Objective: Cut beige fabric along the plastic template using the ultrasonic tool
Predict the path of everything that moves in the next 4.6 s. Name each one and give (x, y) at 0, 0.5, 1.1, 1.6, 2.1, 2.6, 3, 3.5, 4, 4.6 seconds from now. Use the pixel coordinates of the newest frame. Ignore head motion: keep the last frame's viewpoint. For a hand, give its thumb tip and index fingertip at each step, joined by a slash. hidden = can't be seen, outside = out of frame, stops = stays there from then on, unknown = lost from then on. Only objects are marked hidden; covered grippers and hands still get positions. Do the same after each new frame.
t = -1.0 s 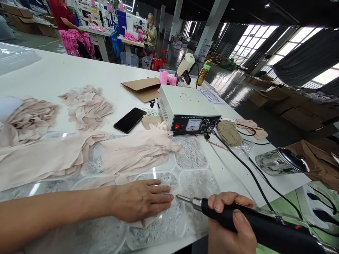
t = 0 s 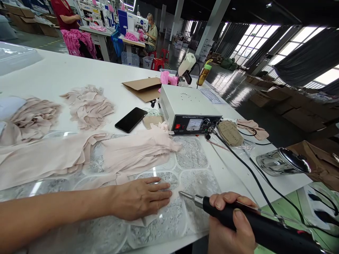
black handheld ultrasonic tool: (258, 226) (258, 231) (256, 231) (273, 226) (277, 218) (270, 214) (267, 212) (268, 213) (265, 215) (265, 217)
beige fabric piece with strip: (137, 211) (136, 211) (136, 212) (141, 204) (146, 195) (143, 196) stops
left hand: (159, 212)/(170, 203) (158, 212)/(169, 204) (159, 211)/(170, 203) (164, 199)/(170, 198) (165, 199)/(173, 198) (162, 201)/(170, 195) (162, 199)/(164, 194) (159, 202)/(164, 195) (158, 203)/(163, 196) (159, 203)/(165, 193)
right hand: (236, 209)/(239, 202) (235, 213)/(238, 207) (235, 213)/(239, 207) (238, 201)/(242, 198) (240, 192)/(238, 190) (238, 191)/(236, 188) (237, 191)/(236, 188) (236, 190)/(237, 186) (235, 192)/(237, 188) (235, 193)/(236, 188)

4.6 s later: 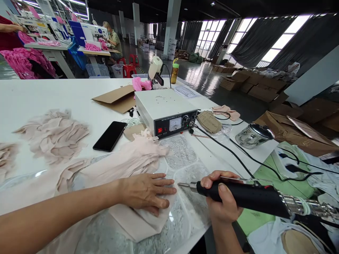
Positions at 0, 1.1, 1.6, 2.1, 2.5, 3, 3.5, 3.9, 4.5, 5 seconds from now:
black handheld ultrasonic tool: (248, 196) (243, 206) (243, 212) (236, 210) (234, 216) (233, 218) (256, 226) (280, 233) (293, 245) (271, 227)
beige fabric piece with strip: (140, 215) (142, 219) (141, 220) (141, 220) (142, 220) (142, 220) (142, 221) (133, 222) (165, 226) (168, 224)
left hand: (160, 217)/(163, 204) (161, 214)/(162, 207) (162, 214)/(162, 207) (160, 218)/(162, 210) (160, 218)/(162, 210) (162, 216)/(160, 212) (162, 217)/(166, 209) (172, 234)/(178, 229) (160, 228)/(172, 217) (158, 226)/(172, 224)
right hand: (222, 182)/(221, 177) (222, 198)/(222, 190) (221, 200)/(222, 195) (215, 201)/(217, 199) (215, 208)/(217, 204) (216, 210)/(216, 207) (235, 216)/(232, 209) (263, 225)/(261, 217) (263, 224)/(261, 214) (243, 208)/(244, 202)

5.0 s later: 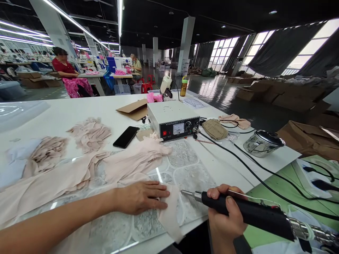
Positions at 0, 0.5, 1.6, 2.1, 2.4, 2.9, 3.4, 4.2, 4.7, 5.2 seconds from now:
black handheld ultrasonic tool: (252, 214) (246, 205) (226, 200) (235, 201) (234, 199) (232, 196) (231, 195) (229, 192) stops
left hand: (155, 206)/(167, 208) (153, 206)/(165, 209) (163, 197)/(175, 194) (162, 198)/(172, 194) (162, 198)/(173, 193) (164, 196)/(173, 192) (164, 197)/(174, 190) stops
right hand: (228, 196)/(231, 193) (225, 194)/(227, 188) (208, 191)/(209, 184) (223, 194)/(226, 188) (219, 190)/(222, 183) (219, 189)/(222, 183) (216, 188)/(220, 182) (215, 186)/(219, 180) stops

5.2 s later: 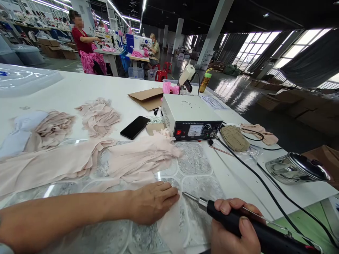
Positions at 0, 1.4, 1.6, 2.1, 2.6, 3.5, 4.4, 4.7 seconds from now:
black handheld ultrasonic tool: (261, 233) (258, 230) (257, 229) (267, 235) (267, 244) outside outside outside
left hand: (169, 207)/(180, 198) (169, 207)/(180, 198) (169, 207)/(180, 198) (169, 207)/(181, 199) (168, 206)/(181, 199) (169, 216)/(179, 204) (168, 226)/(178, 208) (167, 228)/(178, 209)
right hand: (241, 218)/(247, 210) (237, 214)/(243, 211) (236, 214)/(242, 211) (244, 219)/(248, 213) (243, 224)/(248, 220) (252, 242)/(251, 233) (256, 251)/(254, 245) (258, 246)/(259, 241)

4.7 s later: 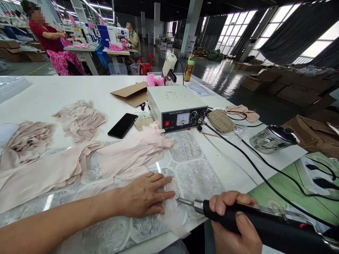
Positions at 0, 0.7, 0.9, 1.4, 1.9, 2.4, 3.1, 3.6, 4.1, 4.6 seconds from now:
black handheld ultrasonic tool: (262, 223) (252, 213) (257, 217) (265, 229) (257, 224) (276, 233) (264, 245) (264, 247) (251, 216) (246, 212)
beige fabric piece with strip: (167, 208) (168, 207) (168, 207) (167, 208) (167, 209) (161, 202) (152, 191) (153, 187) (153, 185) (153, 184)
left hand: (165, 214)/(174, 195) (165, 215)/(175, 195) (164, 215)/(174, 195) (164, 217)/(172, 202) (163, 219)/(172, 202) (160, 210)/(168, 195) (159, 230)/(168, 212) (159, 229)/(167, 213) (160, 235)/(171, 217) (160, 237)/(169, 218)
right hand: (239, 210)/(241, 205) (227, 197)/(230, 195) (232, 200)/(234, 196) (237, 211)/(236, 205) (229, 208)/(232, 206) (261, 219)/(251, 203) (244, 230)/(235, 213) (242, 238)/(237, 221) (222, 199)/(225, 190) (218, 192)/(223, 186)

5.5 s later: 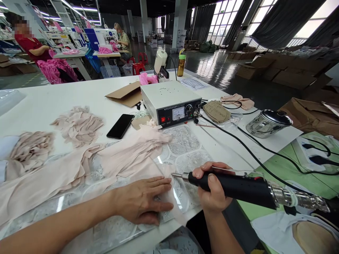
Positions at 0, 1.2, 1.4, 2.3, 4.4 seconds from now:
black handheld ultrasonic tool: (238, 186) (253, 211) (250, 213) (243, 209) hidden
beige fabric piece with strip: (154, 178) (154, 181) (154, 181) (154, 181) (161, 185)
left hand: (161, 228)/(172, 208) (162, 231)/(173, 209) (163, 231)/(173, 209) (161, 233)/(173, 209) (151, 182)/(152, 186)
right hand: (210, 174)/(215, 167) (233, 203)/(230, 195) (228, 204)/(225, 197) (220, 198)/(221, 193) unknown

